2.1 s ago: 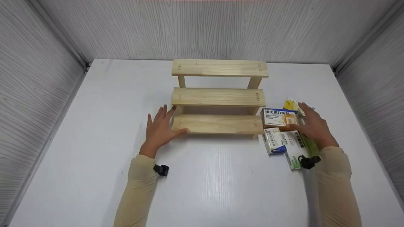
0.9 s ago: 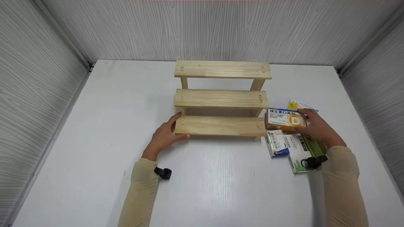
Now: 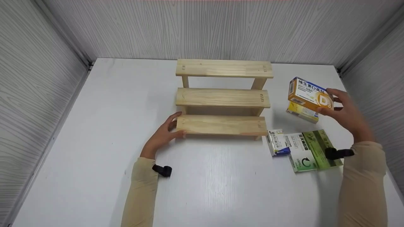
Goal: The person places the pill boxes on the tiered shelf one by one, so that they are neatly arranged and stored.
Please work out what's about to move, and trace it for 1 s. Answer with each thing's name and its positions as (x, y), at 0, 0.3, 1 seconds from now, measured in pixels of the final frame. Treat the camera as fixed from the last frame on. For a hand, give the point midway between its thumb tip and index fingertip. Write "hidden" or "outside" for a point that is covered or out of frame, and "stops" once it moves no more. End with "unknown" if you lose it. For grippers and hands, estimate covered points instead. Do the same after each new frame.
orange and white vitamin D box: (311, 95) (309, 85) (274, 71)
right hand: (318, 97) (316, 87) (280, 71)

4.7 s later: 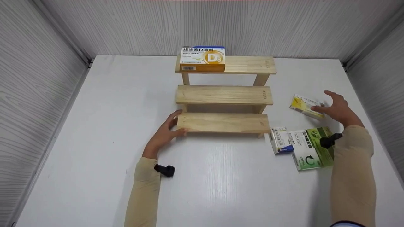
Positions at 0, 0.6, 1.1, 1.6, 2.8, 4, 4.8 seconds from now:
yellow and white pill box: (307, 106) (307, 106) (309, 104) (315, 83) (275, 56) (250, 62) (251, 62)
right hand: (315, 95) (315, 107) (318, 101) (325, 84) (287, 57) (261, 60) (290, 61)

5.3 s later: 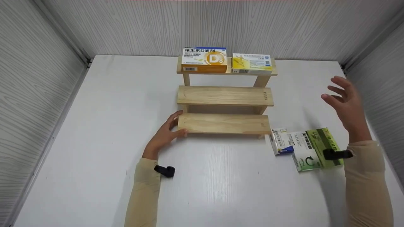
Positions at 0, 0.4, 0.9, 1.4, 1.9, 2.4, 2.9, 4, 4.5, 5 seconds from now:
lime green pill box: (325, 147) (325, 147) (325, 147) (326, 149) (326, 149) (326, 148) (327, 145) (323, 128) (292, 118) (258, 102)
right hand: (324, 85) (335, 111) (333, 142) (329, 153) (327, 150) (328, 150) (330, 148) (330, 134) (302, 124) (269, 107)

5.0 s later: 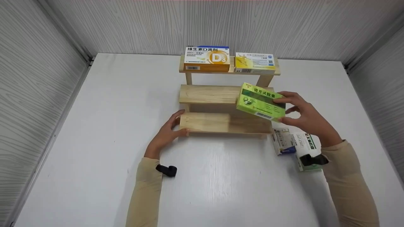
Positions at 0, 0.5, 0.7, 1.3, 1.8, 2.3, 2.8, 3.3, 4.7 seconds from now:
lime green pill box: (261, 102) (234, 93) (222, 91) (208, 90) stops
right hand: (272, 107) (244, 95) (233, 93) (217, 90) (217, 93) (219, 92) (252, 90) (295, 113) (304, 159)

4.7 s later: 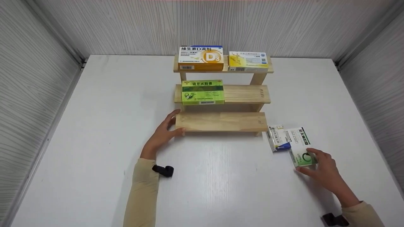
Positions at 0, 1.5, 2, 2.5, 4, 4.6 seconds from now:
white pill box with green arrow: (301, 147) (307, 127) (288, 115) (269, 105) (248, 91) (248, 91)
right hand: (298, 155) (313, 135) (297, 121) (280, 108) (256, 91) (267, 92)

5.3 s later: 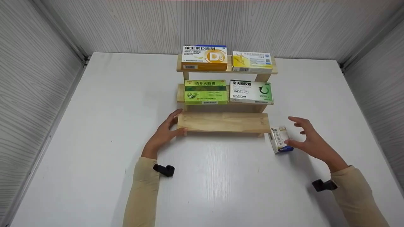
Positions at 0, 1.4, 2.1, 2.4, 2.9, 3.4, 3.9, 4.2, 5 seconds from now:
small white and blue pill box: (281, 139) (285, 144) (282, 145) (283, 143) (283, 139) (260, 133) (234, 128) (225, 123) (204, 120)
right hand: (283, 126) (285, 139) (287, 139) (287, 139) (287, 136) (263, 130) (240, 126) (229, 121) (210, 117)

